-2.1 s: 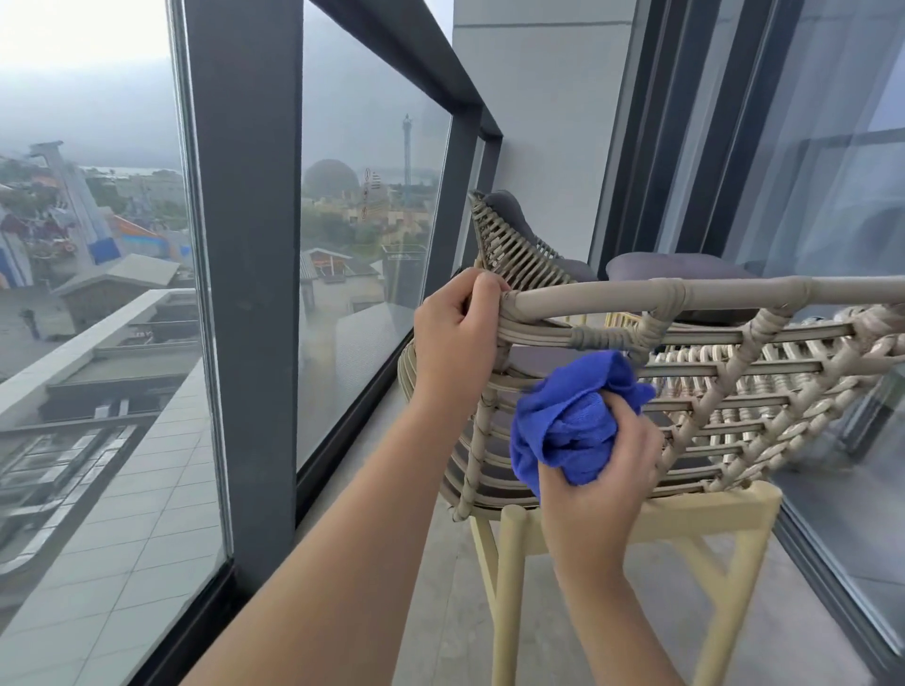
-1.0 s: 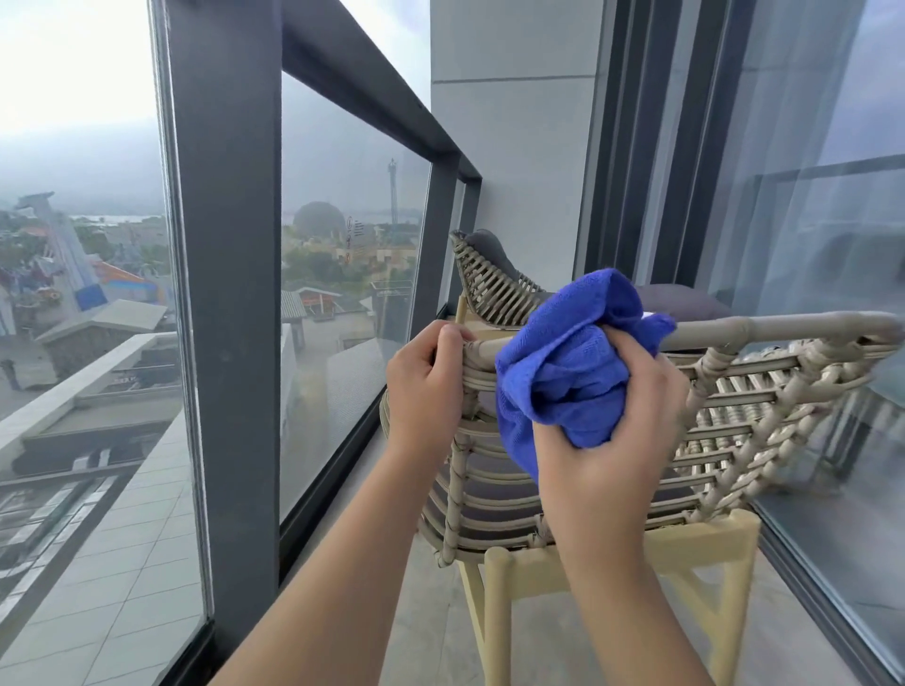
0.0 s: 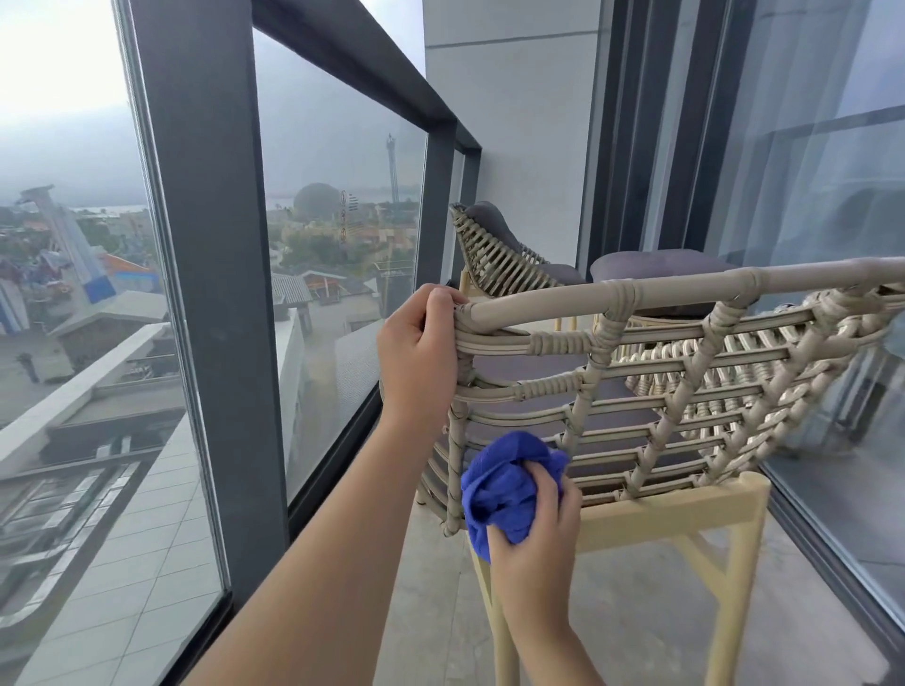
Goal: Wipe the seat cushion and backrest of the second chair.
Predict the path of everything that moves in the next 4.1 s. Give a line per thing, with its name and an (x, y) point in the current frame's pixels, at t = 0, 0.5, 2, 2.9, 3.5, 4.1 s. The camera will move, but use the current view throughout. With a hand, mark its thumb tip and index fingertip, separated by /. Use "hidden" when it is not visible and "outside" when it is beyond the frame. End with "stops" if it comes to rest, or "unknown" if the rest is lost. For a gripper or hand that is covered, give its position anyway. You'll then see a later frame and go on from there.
blue cleaning cloth: (506, 488) (567, 497) (788, 226) outside outside outside
wicker chair with grey seat: (636, 403) (613, 401) (575, 423) (664, 422) (749, 390) (749, 390)
left hand: (438, 299)/(469, 319) (428, 301)/(457, 318) (542, 320)/(503, 334) outside outside outside
right hand: (490, 516)/(523, 462) (546, 514)/(587, 470) (776, 206)/(769, 244) outside outside outside

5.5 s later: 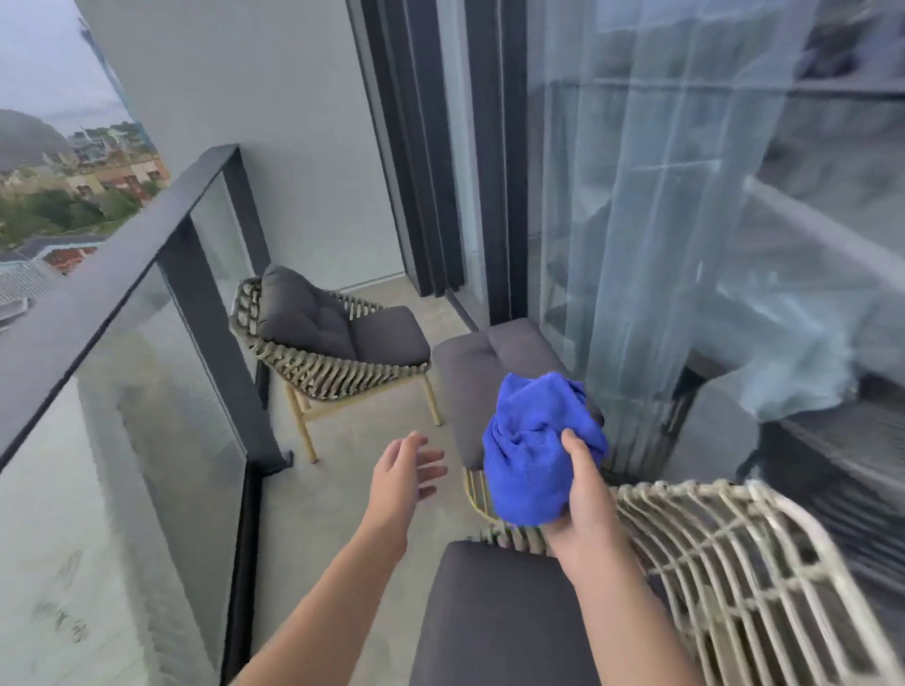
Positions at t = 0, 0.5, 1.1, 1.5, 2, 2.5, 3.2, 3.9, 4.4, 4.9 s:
blue cleaning cloth: (537, 446) (527, 411) (504, 379) (511, 392) (538, 406) (584, 437) (708, 603) outside outside outside
grey tufted back cushion: (498, 375) (498, 375) (498, 375) (504, 387) (505, 377) (471, 375) (554, 585) outside outside outside
left hand: (418, 439)/(431, 446) (444, 383)/(443, 392) (458, 386)/(452, 395) (470, 399)/(461, 416) (493, 399)/(484, 405) (489, 398)/(478, 402) (588, 641)/(560, 636) outside outside (719, 628)/outside
right hand: (558, 428)/(535, 425) (546, 403)/(535, 399) (516, 374)/(509, 369) (524, 388)/(518, 386) (552, 402)/(548, 399) (604, 436)/(593, 425) (748, 608)/(715, 578) outside outside outside

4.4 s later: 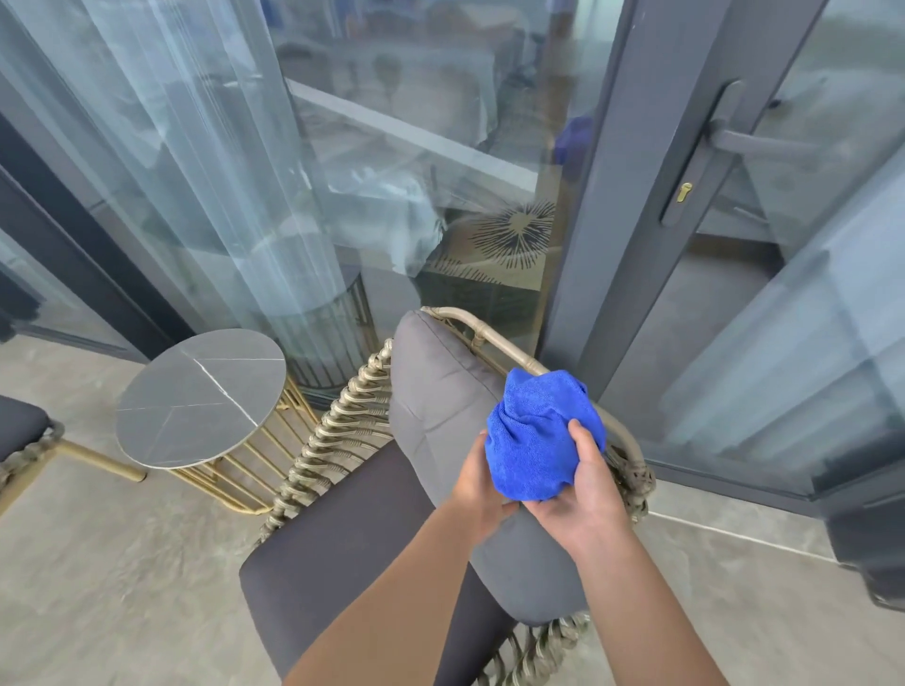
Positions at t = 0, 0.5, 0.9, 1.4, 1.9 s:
blue cleaning cloth: (540, 434) (530, 461) (464, 421) (295, 590) hidden
left hand: (505, 426)/(527, 440) (447, 424)/(482, 446) (361, 401)/(397, 411) outside/(192, 618) unknown
right hand: (565, 418)/(540, 414) (560, 446)/(532, 441) (490, 399)/(456, 397) (302, 552)/(267, 561) unknown

